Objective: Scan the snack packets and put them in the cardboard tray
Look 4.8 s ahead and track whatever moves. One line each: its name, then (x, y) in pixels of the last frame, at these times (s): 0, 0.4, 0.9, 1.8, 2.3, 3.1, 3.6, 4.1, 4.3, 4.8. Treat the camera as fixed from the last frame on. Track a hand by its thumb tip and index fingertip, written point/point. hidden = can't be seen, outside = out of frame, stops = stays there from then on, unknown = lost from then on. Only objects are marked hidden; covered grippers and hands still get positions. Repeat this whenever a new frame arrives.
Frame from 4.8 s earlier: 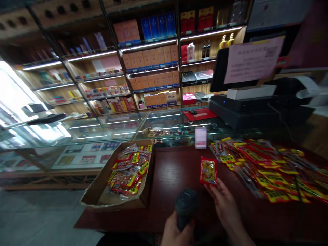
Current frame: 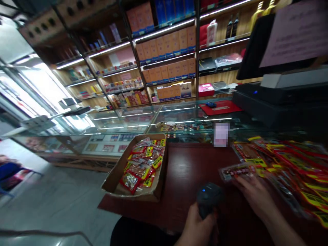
black handheld barcode scanner: (210, 197) (197, 200) (194, 194) (199, 199) (201, 201) (201, 199) (195, 186) (197, 195) (197, 195) (202, 199)
clear and dark red snack packet: (237, 172) (169, 157) (128, 187) (128, 187) (128, 187) (128, 187) hidden hidden hidden hidden
yellow-ended spicy strip packet: hidden hidden (244, 150) (234, 177) (228, 179) (229, 174) (132, 185) stops
clear and dark red snack packet: hidden hidden hidden (239, 152) (239, 152) (239, 152) (239, 152) (236, 151) (230, 166) (231, 172)
left hand: (218, 211)/(214, 212) (204, 210)/(202, 212) (201, 205)/(199, 209) (209, 213)/(203, 216) (210, 216)/(206, 219) (208, 212)/(205, 214) (199, 206)/(197, 206) (205, 207)/(200, 210) (206, 208)/(201, 211) (211, 215)/(206, 216)
right hand: (235, 176)/(238, 174) (173, 162)/(172, 153) (194, 149)/(191, 145) (242, 185)/(237, 172) (241, 188)/(232, 175) (231, 177)/(232, 165) (147, 176)/(142, 164) (234, 160)/(236, 154) (236, 173)/(235, 168) (238, 179)/(236, 165)

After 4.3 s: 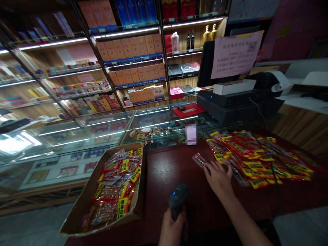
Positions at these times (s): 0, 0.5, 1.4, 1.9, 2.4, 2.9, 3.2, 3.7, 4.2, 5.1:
black handheld barcode scanner: (178, 198) (183, 201) (187, 203) (188, 202) (172, 198) (172, 191) (172, 198) (173, 198) (176, 199) (177, 201)
clear and dark red snack packet: (202, 163) (203, 167) (198, 169) (198, 169) (185, 164) (111, 215) stops
yellow-ended spicy strip packet: hidden (217, 151) (217, 151) (217, 151) (217, 151) (217, 151) (217, 151) (201, 172) (200, 173) (198, 172)
left hand: (186, 208)/(183, 212) (192, 213)/(188, 215) (196, 218)/(193, 220) (195, 220)/(194, 222) (181, 205)/(179, 210) (177, 206)/(177, 212) (179, 205)/(176, 209) (181, 207)/(178, 210) (184, 211)/(180, 213) (184, 215)/(182, 216)
right hand: (206, 167)/(205, 163) (209, 172)/(206, 160) (205, 176)/(200, 162) (205, 176)/(199, 161) (193, 169)/(189, 158) (120, 205)/(110, 190) (192, 152)/(193, 145) (204, 176)/(205, 167) (204, 179)/(203, 169) (201, 179)/(198, 168)

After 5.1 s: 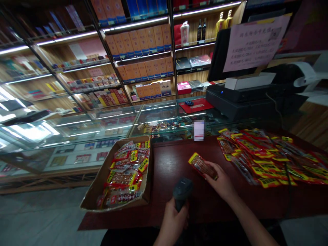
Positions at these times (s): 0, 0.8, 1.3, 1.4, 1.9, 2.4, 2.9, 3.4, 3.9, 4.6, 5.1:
yellow-ended spicy strip packet: (203, 166) (121, 180) (121, 180) (121, 180) (121, 180) (121, 180) (121, 180) (121, 180) hidden hidden hidden
yellow-ended spicy strip packet: (226, 148) (226, 148) (210, 159) (207, 164) (204, 165) (204, 165) (204, 166) (145, 164) (120, 197) stops
clear and dark red snack packet: hidden hidden hidden hidden (234, 165) (234, 165) (234, 165) (234, 165) (234, 165) (225, 170) (196, 166)
right hand: (206, 172)/(204, 162) (195, 147)/(196, 142) (212, 166)/(208, 161) (215, 166)/(213, 158) (211, 171)/(211, 162) (212, 172)/(209, 165) (212, 173)/(209, 166) (157, 167)/(153, 156) (201, 160)/(194, 152) (234, 172)/(221, 160) (203, 170)/(198, 161)

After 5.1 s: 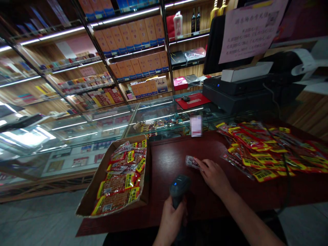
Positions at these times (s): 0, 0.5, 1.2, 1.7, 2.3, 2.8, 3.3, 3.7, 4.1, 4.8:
clear and dark red snack packet: (195, 163) (198, 164) (198, 165) (197, 166) (197, 161) (109, 203) (118, 196) stops
clear and dark red snack packet: (238, 166) (238, 166) (238, 166) (238, 166) (238, 166) (238, 166) (232, 161) (205, 164) (210, 166) (212, 167)
right hand: (202, 167)/(196, 158) (205, 169)/(199, 158) (207, 171)/(198, 159) (207, 171)/(198, 159) (201, 167)/(195, 154) (113, 212)/(112, 195) (227, 168)/(227, 160) (213, 174)/(210, 161) (215, 173)/(214, 159) (215, 172)/(213, 160)

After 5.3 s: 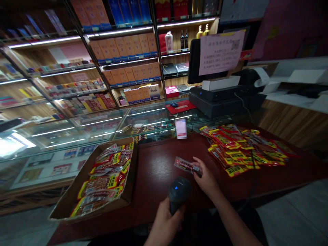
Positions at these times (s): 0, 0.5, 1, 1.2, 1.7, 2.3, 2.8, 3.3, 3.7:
clear and dark red snack packet: (188, 167) (187, 166) (187, 167) (187, 167) (188, 167) (192, 167) (113, 175) (83, 201) (83, 201)
left hand: (184, 207)/(181, 208) (187, 205)/(185, 207) (185, 203)/(183, 206) (186, 203)/(184, 206) (187, 202)/(184, 203) (186, 208)/(185, 205) (185, 199)/(185, 198) (182, 196)/(181, 198) (182, 196)/(181, 198)
right hand: (195, 173)/(193, 158) (194, 173)/(193, 158) (195, 173)/(192, 158) (195, 174)/(192, 159) (196, 174)/(190, 161) (196, 171)/(195, 163) (118, 177)/(113, 172) (154, 165)/(148, 161) (223, 156)/(229, 147)

